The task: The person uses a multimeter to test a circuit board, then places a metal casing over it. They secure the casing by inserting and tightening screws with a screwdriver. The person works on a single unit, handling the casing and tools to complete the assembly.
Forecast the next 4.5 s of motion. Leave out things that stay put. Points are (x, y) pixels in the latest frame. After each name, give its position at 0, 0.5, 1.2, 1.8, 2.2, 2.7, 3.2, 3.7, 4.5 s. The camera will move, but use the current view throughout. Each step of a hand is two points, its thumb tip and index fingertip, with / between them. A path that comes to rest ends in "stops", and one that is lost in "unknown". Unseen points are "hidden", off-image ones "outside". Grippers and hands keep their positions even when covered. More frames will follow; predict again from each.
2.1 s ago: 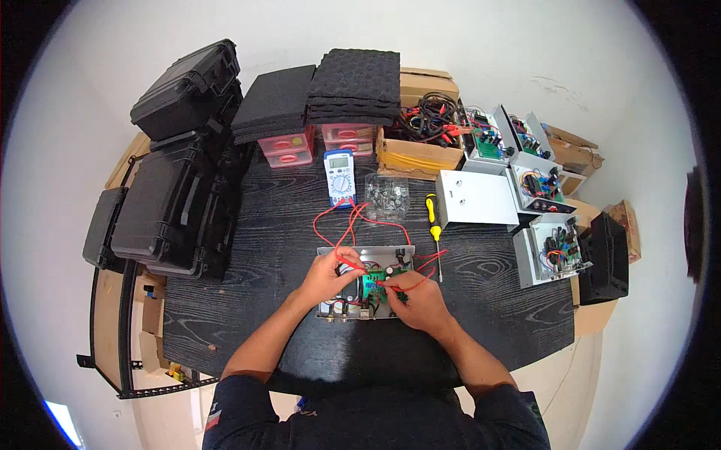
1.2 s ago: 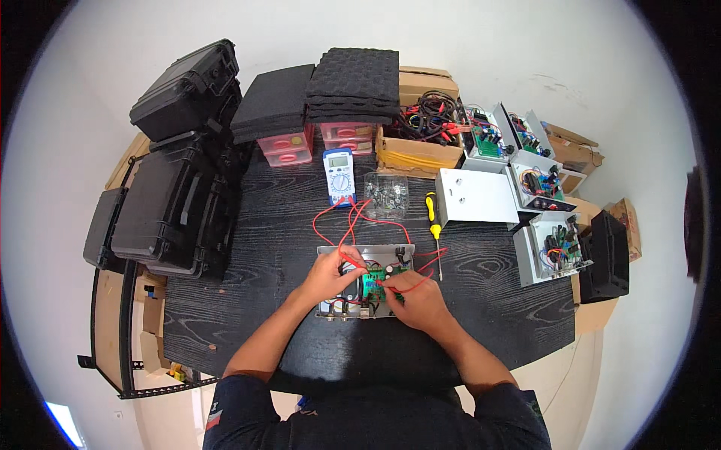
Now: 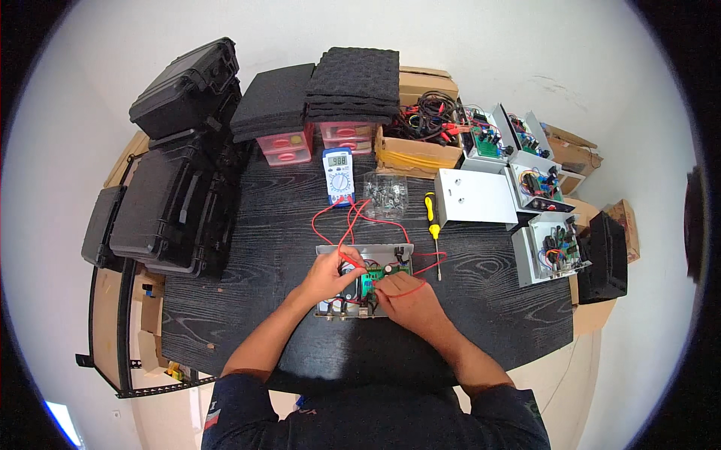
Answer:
red multimeter probe: (351, 261) (354, 261) (359, 261) (358, 263) (359, 264) (346, 264) (351, 278) stops
left hand: (361, 271)/(356, 260) (361, 271)/(356, 262) (366, 271)/(362, 263) (367, 271)/(361, 264) (367, 271)/(361, 264) (362, 272)/(352, 265) (361, 289)/(355, 281) stops
right hand: (378, 292)/(384, 291) (386, 294)/(388, 288) (388, 292)/(390, 286) (389, 292)/(391, 286) (390, 291)/(391, 285) (393, 287)/(394, 282) (387, 284)/(387, 280) stops

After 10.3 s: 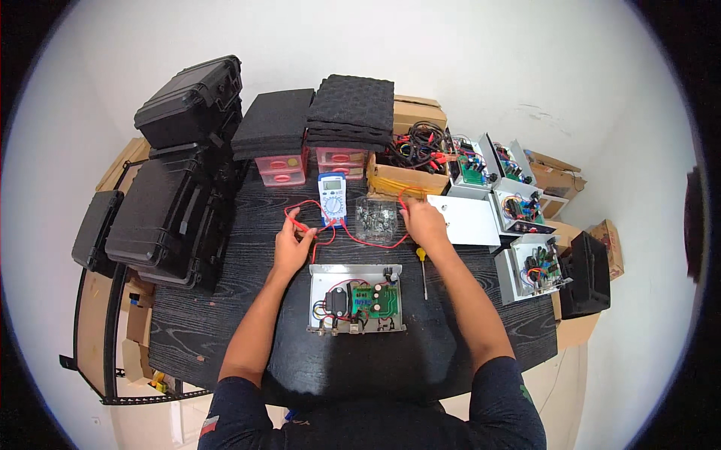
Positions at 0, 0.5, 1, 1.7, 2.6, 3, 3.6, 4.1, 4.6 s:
red multimeter probe: (301, 226) (295, 233) (311, 251) stops
red multimeter probe: (403, 206) (406, 233) stops
white metal casing cover: (466, 220) (466, 220) (463, 221) (473, 208) (366, 260) (368, 274) (358, 280) (355, 288) (357, 290)
left hand: (313, 230)/(299, 209) (314, 232)/(277, 205) (302, 226)/(300, 217) (340, 252)/(333, 211) (302, 255)/(307, 242) (310, 283)/(320, 257) (315, 289)/(315, 266) (319, 298)/(316, 261) (318, 305)/(317, 259)
right hand: (403, 211)/(410, 207) (425, 216)/(426, 220) (475, 236)/(469, 231) (481, 237)/(482, 224) (406, 300)/(413, 267) (406, 288)/(409, 261) (402, 292)/(402, 268) (393, 302)/(400, 274) (394, 308)/(398, 274)

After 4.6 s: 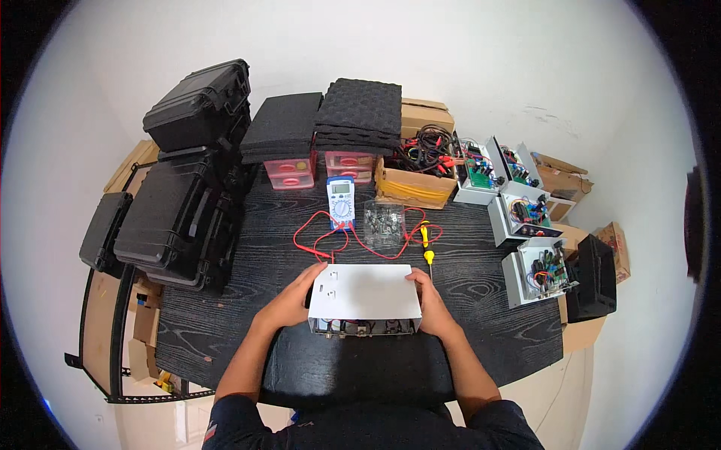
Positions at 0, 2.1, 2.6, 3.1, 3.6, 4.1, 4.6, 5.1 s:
metal chassis with green circuit board: (364, 326) hidden hidden (394, 313) (382, 317) stops
white metal casing cover: (365, 292) (365, 301) (369, 292) (399, 268) (384, 270) stops
left hand: (325, 308)/(325, 262) (330, 336)/(334, 263) (366, 330)/(375, 254) (386, 326)/(363, 240) (375, 326)/(361, 243) (376, 325)/(351, 223) (372, 326)/(359, 227) (387, 329)/(411, 274)
right hand: (401, 311)/(406, 277) (408, 341)/(399, 279) (415, 326)/(429, 263) (385, 324)/(387, 295) (378, 324)/(387, 280) (404, 252)/(402, 242) (395, 218)/(394, 217) (397, 217)/(398, 212)

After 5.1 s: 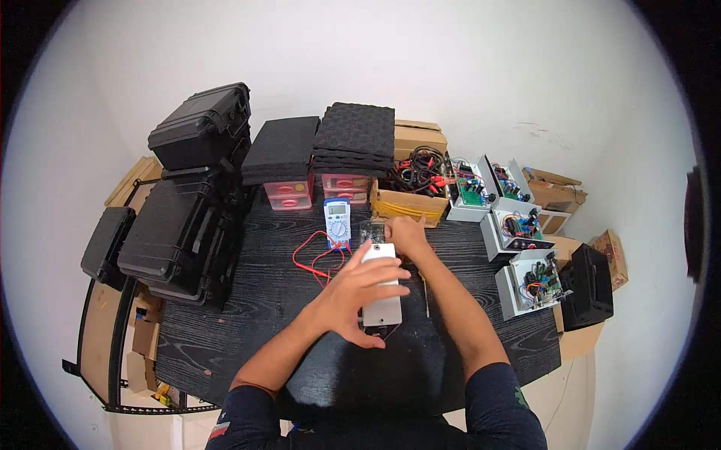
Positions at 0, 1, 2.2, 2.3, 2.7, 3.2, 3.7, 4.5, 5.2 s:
left hand: (382, 342)/(404, 289) (390, 328)/(406, 303) (389, 327)/(407, 302) (388, 327)/(406, 303) (388, 327)/(406, 303) (388, 327)/(406, 303) (388, 329)/(407, 302) (374, 324)/(362, 227) (373, 312)/(376, 254)
right hand: (391, 236)/(392, 232) (377, 244)/(372, 242) (382, 249)/(379, 241) (380, 250)/(376, 242) (377, 249)/(376, 239) (379, 249)/(374, 244) (373, 249)/(380, 241) (377, 247)/(380, 240) (378, 226)/(381, 225)

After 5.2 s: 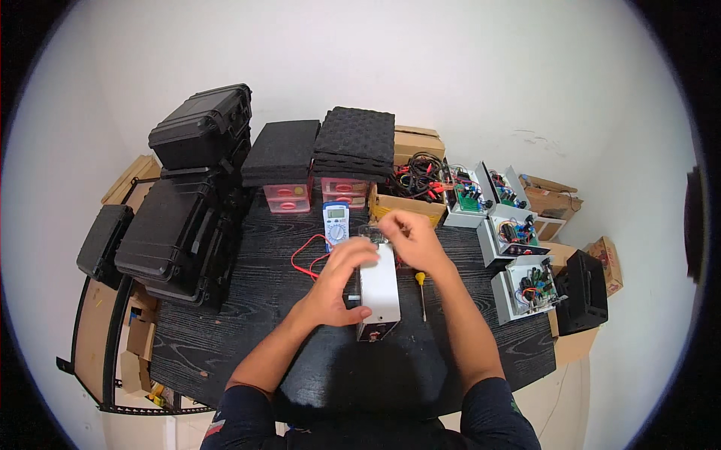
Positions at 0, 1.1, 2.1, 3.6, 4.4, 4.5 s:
small black screw: hidden (380, 225) (380, 317) (382, 317) (379, 311) (379, 311)
left hand: (372, 314)/(377, 257) (385, 331)/(404, 292) (392, 337)/(401, 298) (384, 327)/(404, 300) (382, 323)/(400, 298) (383, 321)/(401, 298)
right hand: (378, 230)/(381, 229) (387, 233)/(383, 231) (391, 321)/(384, 313) (389, 300)/(395, 293) (378, 242)/(375, 238) (378, 242)/(375, 237)

